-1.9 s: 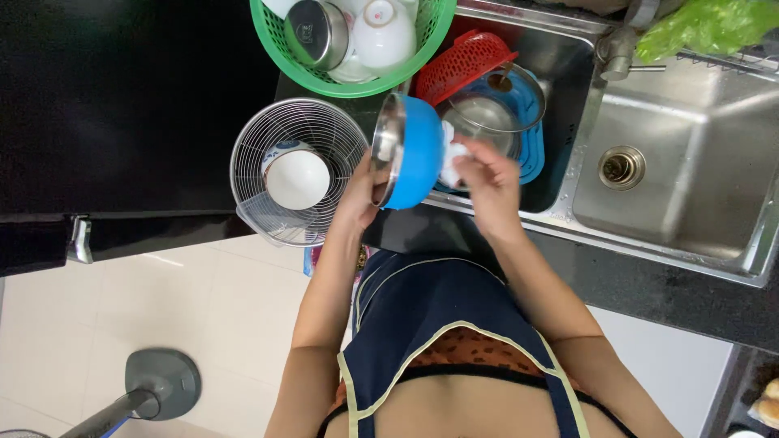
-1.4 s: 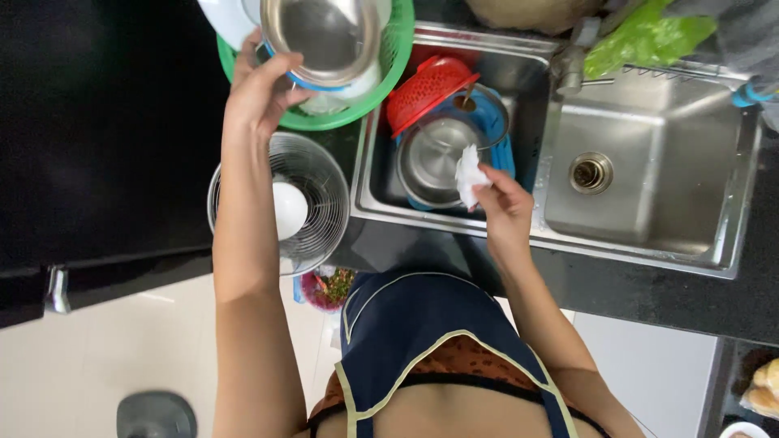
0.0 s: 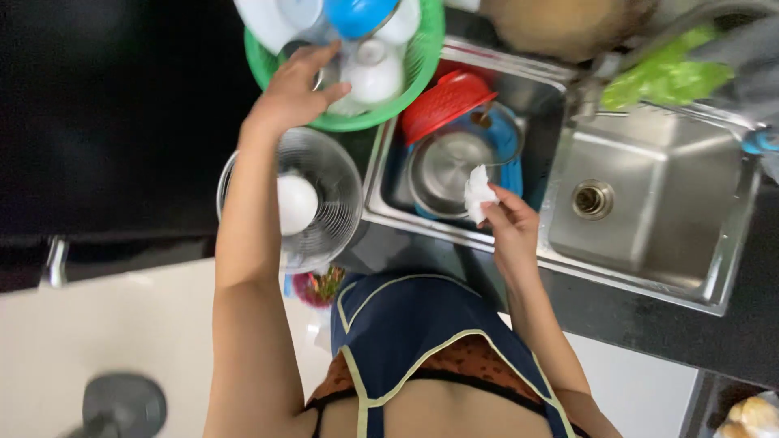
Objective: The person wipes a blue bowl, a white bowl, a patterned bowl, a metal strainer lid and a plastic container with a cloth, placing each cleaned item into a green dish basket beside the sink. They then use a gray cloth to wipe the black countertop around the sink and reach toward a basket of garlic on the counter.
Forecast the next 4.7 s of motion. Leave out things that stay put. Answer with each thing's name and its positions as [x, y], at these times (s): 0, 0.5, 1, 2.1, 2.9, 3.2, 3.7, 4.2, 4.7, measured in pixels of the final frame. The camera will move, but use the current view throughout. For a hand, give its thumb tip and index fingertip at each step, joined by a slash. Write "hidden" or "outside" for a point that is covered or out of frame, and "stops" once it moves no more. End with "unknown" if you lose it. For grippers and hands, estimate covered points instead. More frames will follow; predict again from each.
white wiping cloth: [478, 195] [411, 194] [404, 198] [400, 170] [401, 178] [396, 206] [402, 183] [420, 170] [411, 171]
white bowl with blue leaf pattern: [292, 203] [292, 203] [274, 179] [387, 200] [374, 199] [374, 182] [394, 167] [396, 187] [368, 180]
left hand: [341, 84]/[328, 29] [280, 180]/[240, 160] [264, 186]/[241, 140] [387, 179]/[389, 152] [399, 188]/[386, 153] [379, 176]/[372, 151] [386, 184]/[394, 173] [394, 201]/[395, 179] [390, 193]/[403, 191]
right hand: [486, 205]/[487, 187] [421, 201]/[416, 182] [412, 204]/[406, 186] [399, 181]/[398, 168] [404, 213]/[386, 195] [412, 215]/[402, 205] [408, 206]/[391, 178] [415, 164]/[408, 148] [409, 173]/[396, 170]

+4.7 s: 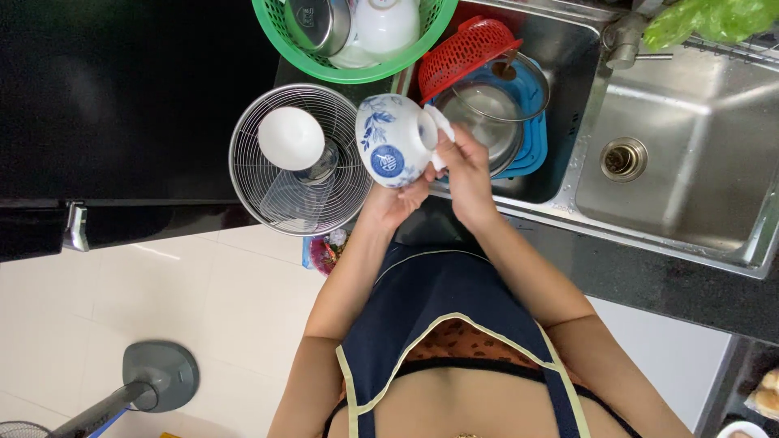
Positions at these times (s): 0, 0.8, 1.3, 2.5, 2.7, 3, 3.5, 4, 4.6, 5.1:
white wiping cloth: [439, 131] [469, 137] [446, 151] [407, 152] [414, 137] [458, 129] [435, 126] [424, 135] [430, 180] [470, 125]
white bowl with blue leaf pattern: [394, 140] [415, 156] [402, 148] [428, 125] [421, 130] [435, 162] [409, 165] [389, 174] [396, 146] [418, 122]
left hand: [415, 157]/[429, 155] [393, 144]/[383, 124] [415, 163]/[427, 162] [414, 151]/[424, 152] [416, 157]/[415, 145] [427, 175]/[426, 157] [418, 182]/[427, 172] [412, 155]/[413, 134] [370, 132]/[358, 120] [398, 145]/[388, 98]
right hand: [438, 134]/[423, 131] [478, 134]/[462, 126] [437, 153]/[441, 145] [424, 173]/[404, 158] [439, 153]/[421, 141] [459, 124]/[452, 116] [442, 139]/[429, 131] [433, 136]/[418, 138] [427, 160]/[416, 156] [478, 120]/[470, 111]

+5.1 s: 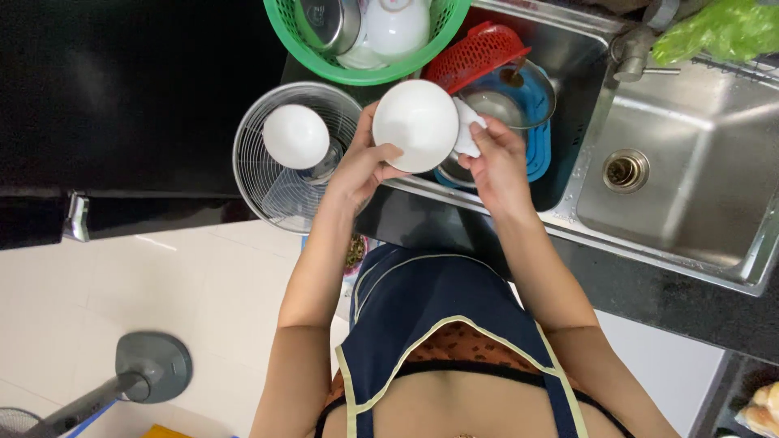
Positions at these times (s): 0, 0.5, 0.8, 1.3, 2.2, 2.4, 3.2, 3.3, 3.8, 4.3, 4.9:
white wiping cloth: [467, 129] [475, 161] [473, 165] [470, 163] [466, 168] [463, 162] [431, 168] [432, 167] [428, 158] [405, 195] [427, 157]
white bowl with blue leaf pattern: [416, 125] outside outside [402, 7] [404, 13] [394, 19] stops
white bowl with dense blue floral pattern: [296, 136] [296, 136] [296, 136] [296, 136] [296, 136] [296, 136] [285, 112] [276, 105] [358, 134] [417, 163] [414, 168]
left hand: [396, 148]/[387, 101] [398, 40]/outside [399, 44]/outside [402, 50]/outside [386, 45]/outside [359, 55]/outside [265, 125]/[257, 112] [269, 122]/[256, 109] [344, 169]/[328, 116] [400, 201]/[395, 136] [413, 191]/[400, 136]
right hand: [476, 124]/[468, 115] [486, 160]/[478, 152] [482, 160]/[473, 153] [480, 160]/[470, 153] [476, 163]/[467, 157] [473, 158]/[465, 151] [440, 163]/[430, 159] [442, 161]/[433, 157] [440, 164]/[437, 147] [414, 191]/[391, 181] [434, 182]/[415, 157]

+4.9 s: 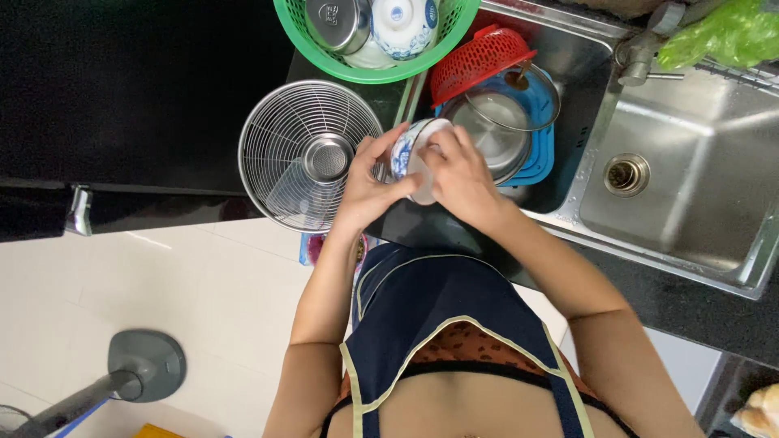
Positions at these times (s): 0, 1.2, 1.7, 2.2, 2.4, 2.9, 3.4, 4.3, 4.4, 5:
white wiping cloth: [432, 150] [433, 147] [460, 127] [449, 137] [446, 140] [438, 148] [438, 130] [394, 131] [391, 135] [434, 134]
white bowl with dense blue floral pattern: [420, 158] [431, 126] [433, 157] [437, 157] [420, 143] [390, 131] [411, 167] [394, 129] stops
left hand: [417, 183]/[406, 128] [410, 147]/[430, 142] [421, 164]/[436, 155] [422, 149]/[434, 131] [413, 144]/[429, 135] [366, 112]/[368, 113] [404, 155]/[412, 146] [392, 152]/[408, 152] [391, 151]/[409, 148] [391, 140]/[422, 145]
right hand: [439, 176]/[420, 150] [431, 184]/[415, 156] [464, 125]/[450, 108] [454, 130]/[440, 115] [446, 136]/[434, 121] [439, 143]/[428, 133] [448, 130]/[436, 115] [412, 166]/[385, 143] [403, 179]/[379, 156] [439, 173]/[420, 157]

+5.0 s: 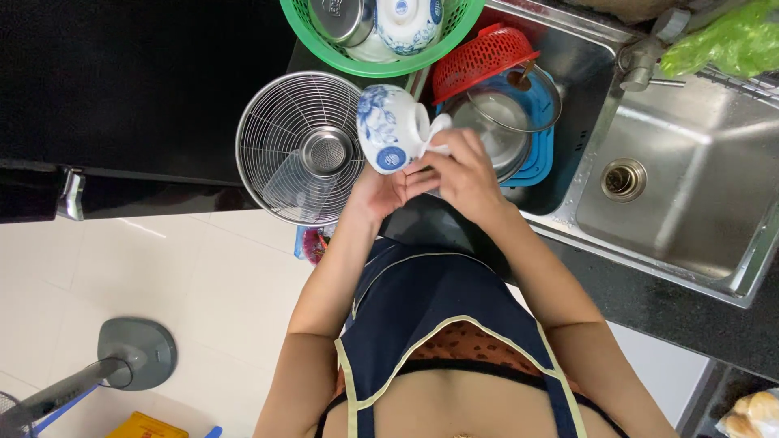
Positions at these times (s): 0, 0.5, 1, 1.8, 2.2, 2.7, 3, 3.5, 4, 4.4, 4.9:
white wiping cloth: [436, 135] [477, 148] [476, 148] [482, 148] [485, 148] [512, 139] [480, 142] [464, 153] [403, 113] [378, 170] [376, 155]
white bowl with dense blue floral pattern: [391, 128] [353, 5] outside outside outside [362, 17] stops
small round metal strainer lid: [326, 151] [326, 151] [326, 151] [326, 151] [326, 151] [326, 151] [326, 151] [276, 118] [369, 117] [375, 147] [368, 145]
left hand: [392, 141]/[424, 146] [341, 50]/[308, 3] [413, 44]/outside [416, 42]/outside [419, 36]/outside [285, 88]/[266, 69] [283, 143]/[259, 127] [276, 118]/[271, 118] [375, 150]/[369, 114] [372, 181]/[383, 139] [370, 150]/[372, 132]
right hand: [441, 174]/[422, 158] [479, 160]/[465, 150] [478, 157]/[465, 147] [484, 156]/[473, 144] [486, 156]/[476, 145] [509, 144]/[505, 136] [479, 144]/[474, 138] [466, 155]/[457, 148] [412, 131]/[405, 118] [390, 175]/[375, 167] [394, 172]/[383, 158]

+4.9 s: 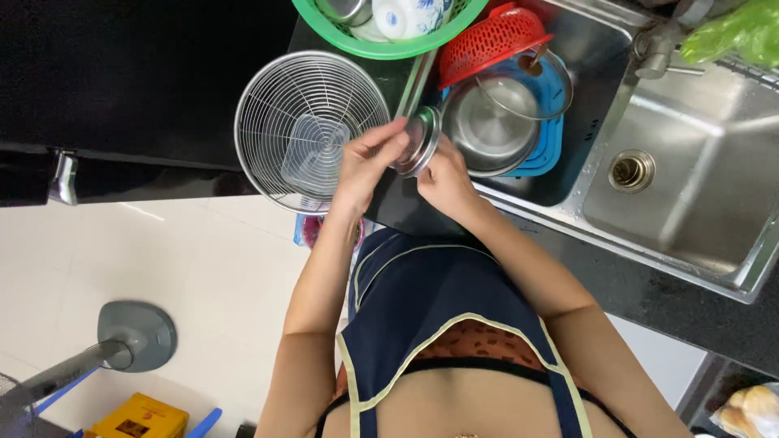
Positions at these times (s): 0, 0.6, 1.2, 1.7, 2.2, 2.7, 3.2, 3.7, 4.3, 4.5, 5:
white wiping cloth: [410, 147] [409, 129] [419, 162] [464, 121] [398, 151] [445, 109] [426, 141] [444, 164] [434, 196] [439, 187] [439, 206]
small round metal strainer lid: [417, 141] [420, 127] [413, 120] [414, 139] [413, 129] [422, 142] [392, 123] [412, 134] stops
left hand: [400, 139]/[401, 121] [406, 154]/[407, 125] [401, 156]/[401, 113] [395, 154]/[404, 118] [385, 111]/[413, 93] [386, 115]/[423, 93] [334, 106]/[380, 71] [371, 114]/[414, 80] [376, 134]/[397, 84] [374, 140]/[401, 85] [353, 142]/[390, 78]
right hand: [421, 163]/[412, 148] [428, 150]/[419, 135] [422, 157]/[413, 148] [480, 124]/[483, 105] [407, 174]/[395, 161] [450, 130]/[441, 110] [431, 162]/[420, 144] [452, 162]/[451, 141] [439, 188]/[417, 172] [441, 178]/[428, 139] [435, 198]/[415, 178]

